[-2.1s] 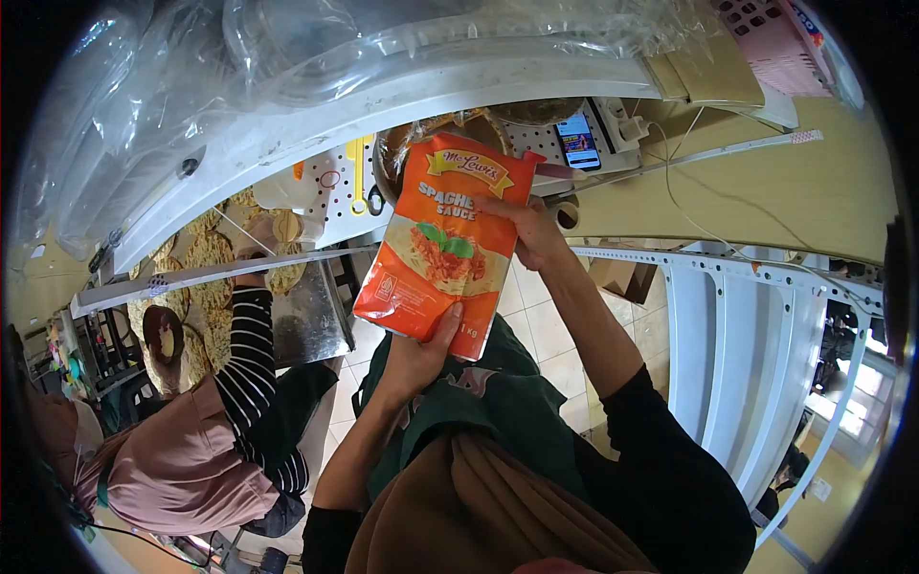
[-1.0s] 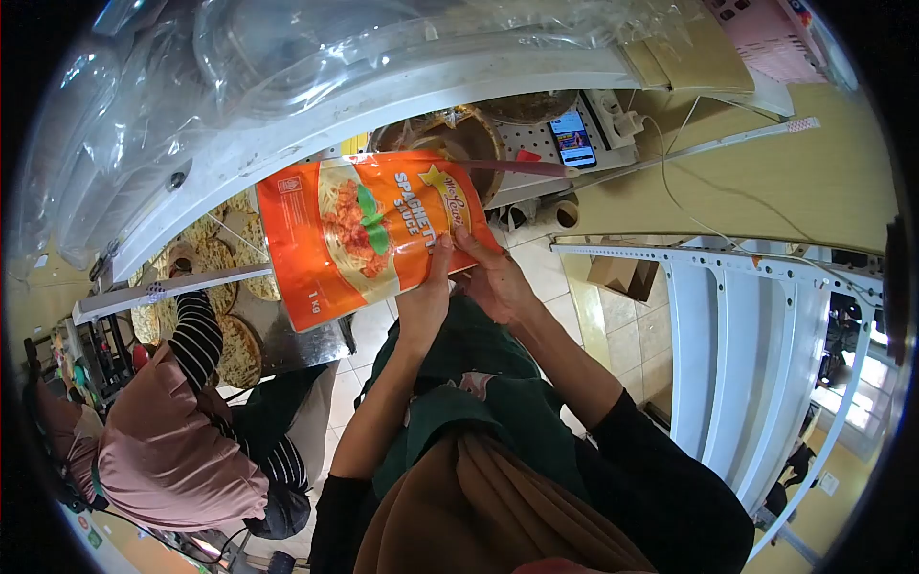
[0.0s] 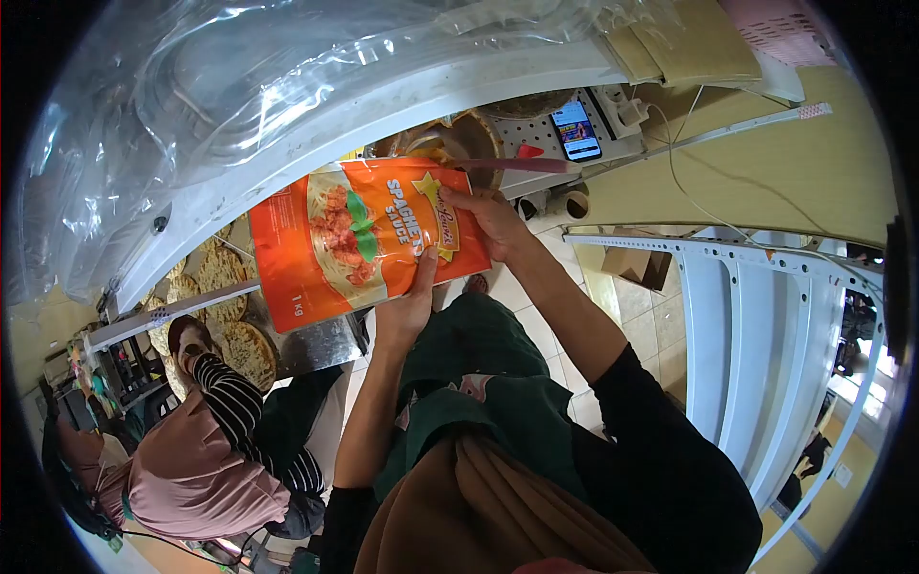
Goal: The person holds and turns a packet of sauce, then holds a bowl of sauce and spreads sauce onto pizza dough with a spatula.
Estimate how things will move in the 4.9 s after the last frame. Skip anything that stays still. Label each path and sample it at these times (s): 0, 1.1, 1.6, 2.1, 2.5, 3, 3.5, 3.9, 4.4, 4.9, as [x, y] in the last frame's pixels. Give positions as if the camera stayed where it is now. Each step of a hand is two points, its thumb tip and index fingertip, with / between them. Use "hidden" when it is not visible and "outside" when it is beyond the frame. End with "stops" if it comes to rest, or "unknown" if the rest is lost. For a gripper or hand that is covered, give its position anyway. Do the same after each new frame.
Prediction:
orange spaghetti sauce packet: [365, 237] [365, 246] [350, 234] [363, 249] [377, 237] [413, 218] [399, 233] [403, 227] [403, 211] [432, 188]
left hand: [431, 254]/[427, 247] [437, 277]/[427, 255] [417, 242]/[422, 246] [434, 258]/[435, 264] [440, 333]/[422, 305] [348, 274]/[339, 271] [373, 257]/[377, 255] [397, 287]/[388, 268] [382, 264]/[375, 257] [413, 256]/[399, 253]
right hand: [445, 188]/[432, 185] [428, 176]/[418, 183] [431, 225]/[418, 222] [432, 180]/[421, 185] [452, 184]/[430, 194] [488, 160]/[445, 206] [436, 280]/[415, 268] [446, 253]/[427, 246] [466, 270]/[436, 271] [443, 265]/[435, 246]

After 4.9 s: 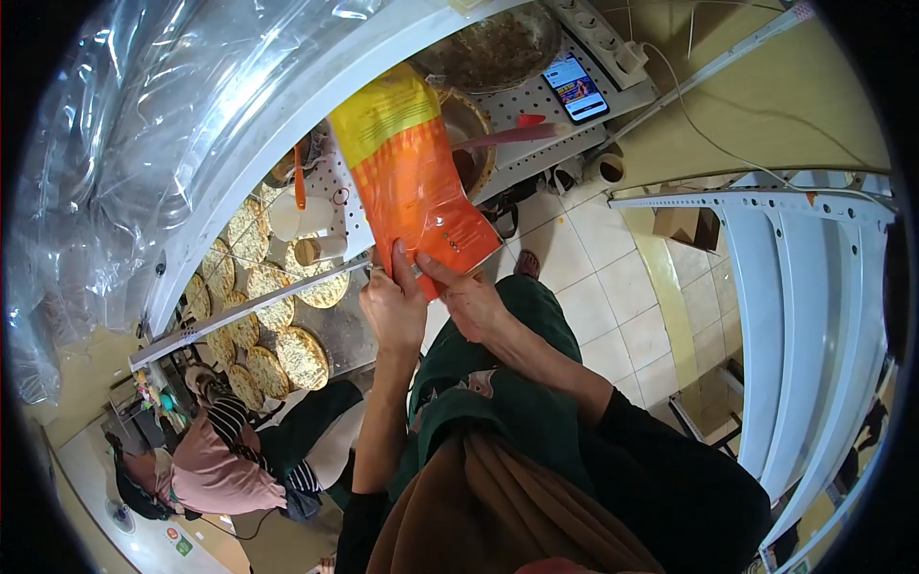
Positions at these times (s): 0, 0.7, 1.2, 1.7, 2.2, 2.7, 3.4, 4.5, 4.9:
orange spaghetti sauce packet: [411, 179] [396, 196] [397, 213] [407, 223] [403, 221] [402, 234] [406, 217] [385, 232] [385, 226]
left hand: [402, 249]/[393, 247] [383, 258]/[386, 257] [391, 270]/[396, 266] [396, 279]/[401, 277] [412, 283]/[408, 280] [418, 288]/[415, 290] [395, 287]/[386, 276] [380, 308]/[383, 301] [400, 309]/[404, 306]
right hand: [430, 254]/[426, 236] [444, 250]/[435, 252] [443, 243]/[433, 242] [443, 216]/[432, 214] [417, 266]/[405, 246] [427, 215]/[420, 204] [427, 205]/[416, 200] [418, 171]/[401, 173] [397, 220]/[384, 210]

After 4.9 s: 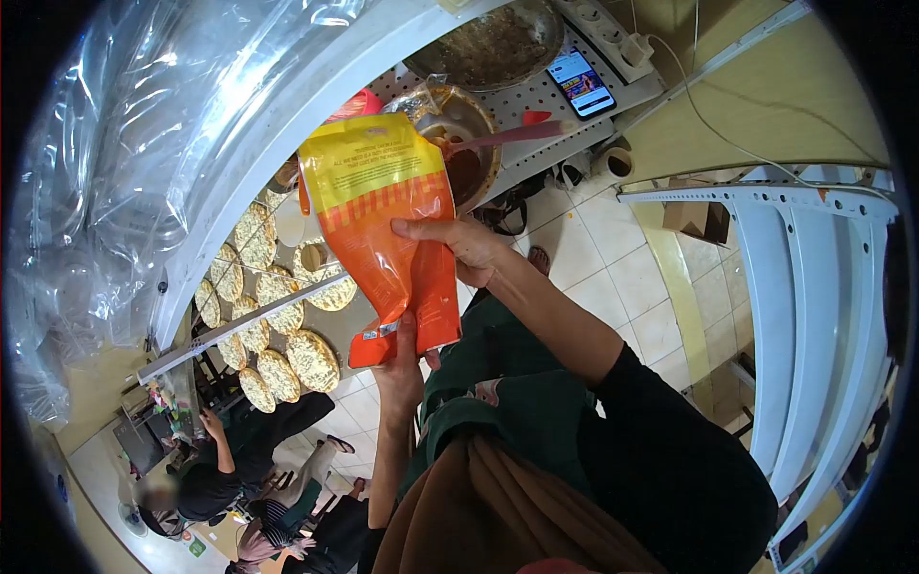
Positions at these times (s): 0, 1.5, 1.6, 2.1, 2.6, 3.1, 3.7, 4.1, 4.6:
orange spaghetti sauce packet: [389, 232] [443, 265] [444, 264] [453, 252] [447, 251] [433, 245] [617, 228] [629, 306] [623, 432]
metal bowl of sauce: [438, 146] [438, 146] [438, 146] [438, 146] [438, 146] [438, 146] [429, 153] [436, 154] [487, 209]
pink spatula: [490, 141] [490, 141] [490, 141] [490, 141] [490, 141] [490, 141] [490, 141] [485, 149] [535, 246]
left hand: [407, 316]/[411, 312] [416, 248]/[409, 248] [421, 246]/[414, 253] [439, 239]/[430, 256] [421, 230]/[420, 233] [386, 224]/[387, 219] [412, 202]/[430, 201] [415, 194]/[426, 186] [449, 218]/[456, 217]
right hand: [401, 226]/[389, 215] [425, 226]/[413, 208] [421, 219]/[409, 199] [421, 190]/[418, 181] [429, 187]/[419, 185] [472, 242]/[466, 231] [653, 268]/[644, 256] [646, 357]/[641, 343] [616, 470]/[617, 457]

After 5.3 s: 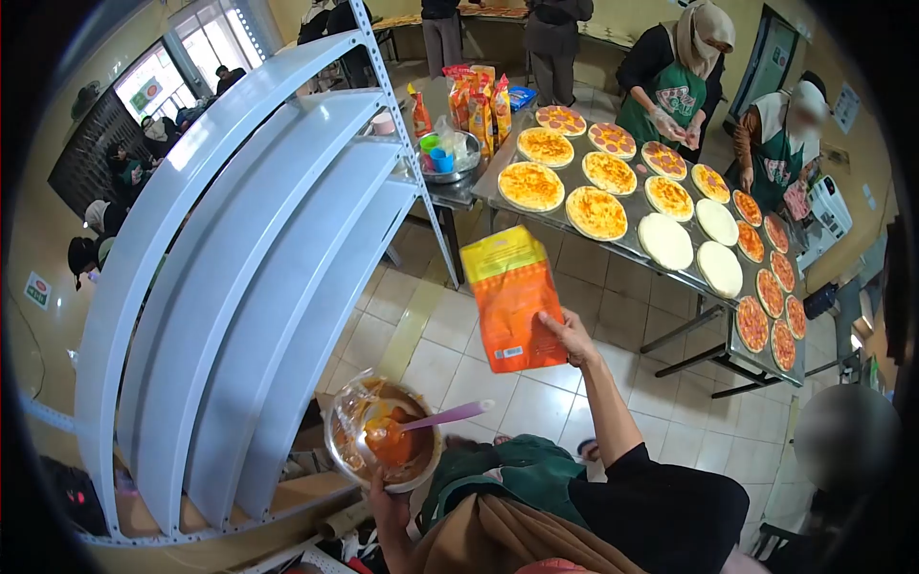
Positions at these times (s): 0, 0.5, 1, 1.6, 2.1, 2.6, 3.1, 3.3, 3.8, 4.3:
orange spaghetti sauce packet: [515, 298] [530, 139] [446, 53] [428, 83] [426, 96] [432, 103] [432, 103] [432, 103] [432, 103] hidden
metal bowl of sauce: [383, 433] [424, 268] [460, 199] [471, 217] [473, 194] [483, 174] [538, 181] [562, 178] [635, 196] [657, 212]
pink spatula: [424, 422] [454, 271] [484, 191] [483, 196] [495, 175] [512, 169] [559, 154] [590, 148] [658, 196] [698, 210]
left hand: [377, 471]/[385, 457] [396, 288]/[404, 282] [435, 199]/[436, 206] [449, 212]/[441, 224] [457, 179]/[450, 198] [465, 163]/[469, 173] [517, 167]/[517, 176] [542, 162]/[542, 172] [622, 181]/[617, 191] [645, 197]/[639, 212]
right hand: [542, 315]/[537, 312] [540, 143]/[537, 137] [450, 49]/[448, 52] [429, 75]/[437, 76] [430, 76]/[439, 78] [526, 99]/[520, 100] [576, 190]/[571, 172] [613, 194]/[607, 172] [671, 225]/[662, 227] [708, 239]/[697, 241]

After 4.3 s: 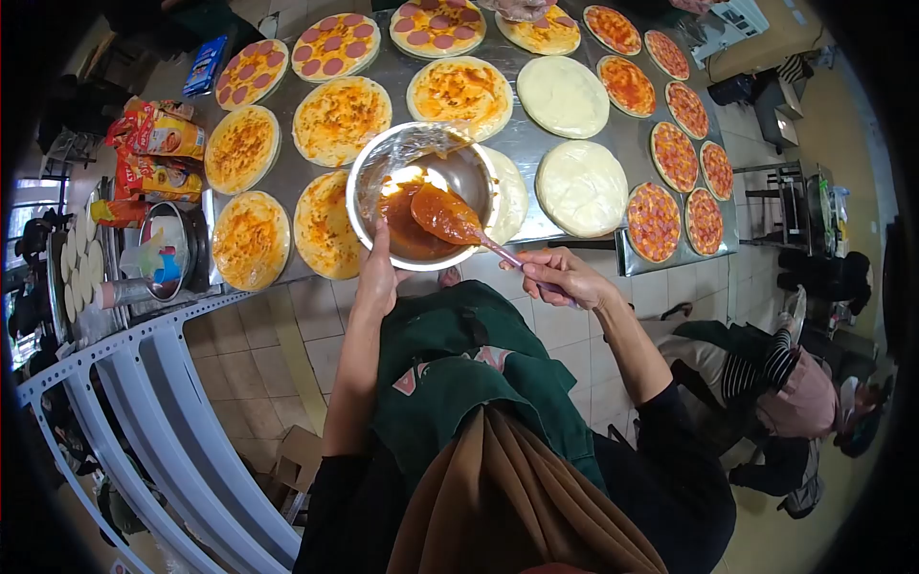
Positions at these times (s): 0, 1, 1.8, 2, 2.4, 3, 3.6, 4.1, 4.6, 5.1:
metal bowl of sauce: [424, 197] [325, 254] [320, 271] [329, 265] [334, 268] [336, 267] [343, 266] [343, 260] [349, 260] [350, 264]
pink spatula: [487, 243] [492, 207] [543, 201] [502, 177] [495, 174] [555, 203] [511, 174] [556, 246] [549, 208] [520, 216]
left hand: [379, 221]/[391, 221] [307, 303]/[317, 289] [303, 320]/[312, 305] [309, 315]/[319, 300] [315, 317]/[326, 302] [316, 315]/[327, 300] [322, 312]/[329, 300] [322, 305]/[330, 294] [326, 305]/[333, 294] [329, 310]/[338, 299]
right hand: [529, 267]/[508, 269] [527, 238]/[514, 218] [576, 226]/[570, 209] [548, 200]/[538, 183] [536, 198]/[524, 178] [588, 232]/[583, 213] [548, 196]/[539, 180] [585, 274]/[579, 258] [584, 239]/[581, 220] [550, 260]/[545, 239]

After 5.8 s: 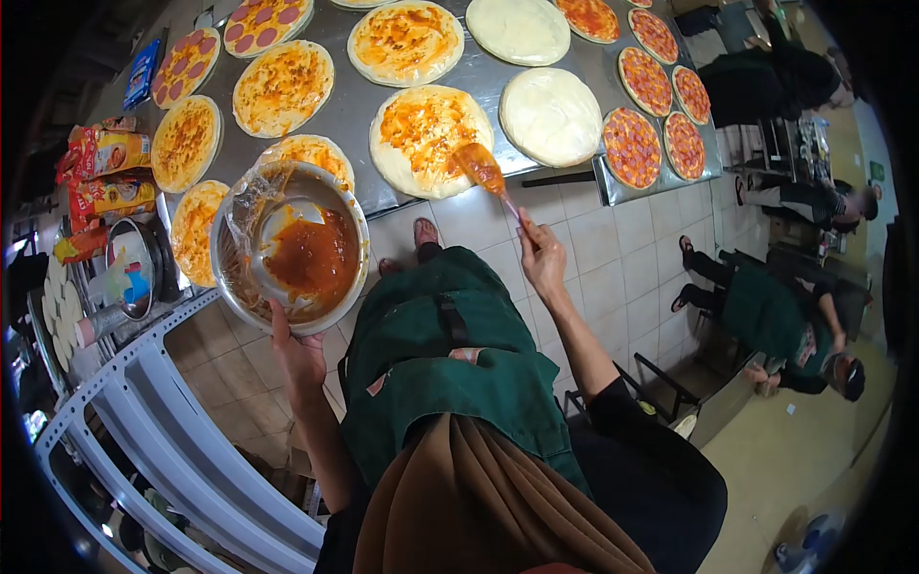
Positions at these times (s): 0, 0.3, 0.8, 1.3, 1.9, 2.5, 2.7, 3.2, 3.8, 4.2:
metal bowl of sauce: [289, 247] [279, 276] [267, 311] [267, 317] [269, 305] [271, 296] [274, 295] [279, 295] [279, 290] [275, 297]
pink spatula: [501, 192] [482, 211] [453, 220] [426, 149] [472, 114] [458, 108] [453, 113] [494, 121] [516, 178] [407, 57]
left hand: [270, 303]/[279, 286] [261, 331]/[271, 310] [254, 364]/[258, 339] [256, 368]/[262, 345] [253, 358]/[262, 341] [255, 350]/[266, 332] [256, 346]/[269, 328] [261, 347]/[270, 328] [258, 344]/[266, 321] [259, 349]/[266, 332]
right hand: [522, 233]/[522, 212] [493, 259]/[492, 240] [490, 247]/[481, 231] [468, 179]/[463, 165] [511, 135]/[498, 115] [495, 129]/[486, 118] [494, 141]/[487, 128] [536, 153]/[529, 136] [547, 201]/[544, 183] [452, 79]/[437, 63]

